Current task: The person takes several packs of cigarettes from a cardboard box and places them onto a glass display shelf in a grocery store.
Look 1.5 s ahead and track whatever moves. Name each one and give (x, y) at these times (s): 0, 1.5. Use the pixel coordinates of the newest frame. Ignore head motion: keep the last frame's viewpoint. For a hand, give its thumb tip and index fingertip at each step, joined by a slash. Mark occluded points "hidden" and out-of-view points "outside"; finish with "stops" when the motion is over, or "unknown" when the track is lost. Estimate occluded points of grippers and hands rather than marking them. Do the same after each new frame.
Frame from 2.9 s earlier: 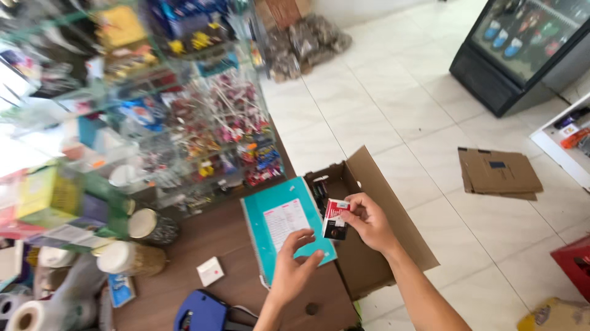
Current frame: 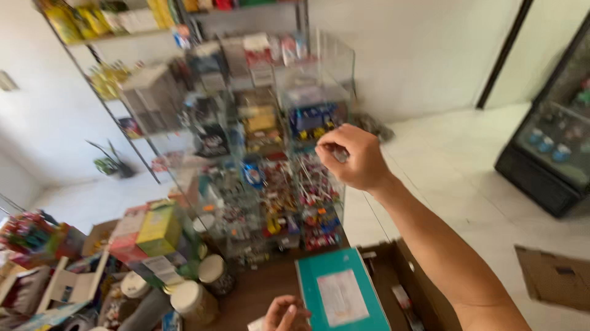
right hand: (318, 146)/(320, 149) (395, 303)/(397, 297)

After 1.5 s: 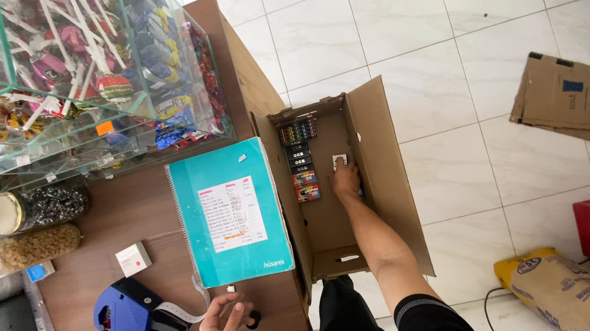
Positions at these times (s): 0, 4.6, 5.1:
blue and black cigarette pack: (360, 192) (343, 212) (345, 188)
right hand: (335, 171)/(339, 162) (334, 228)/(333, 224) (347, 204)/(346, 197)

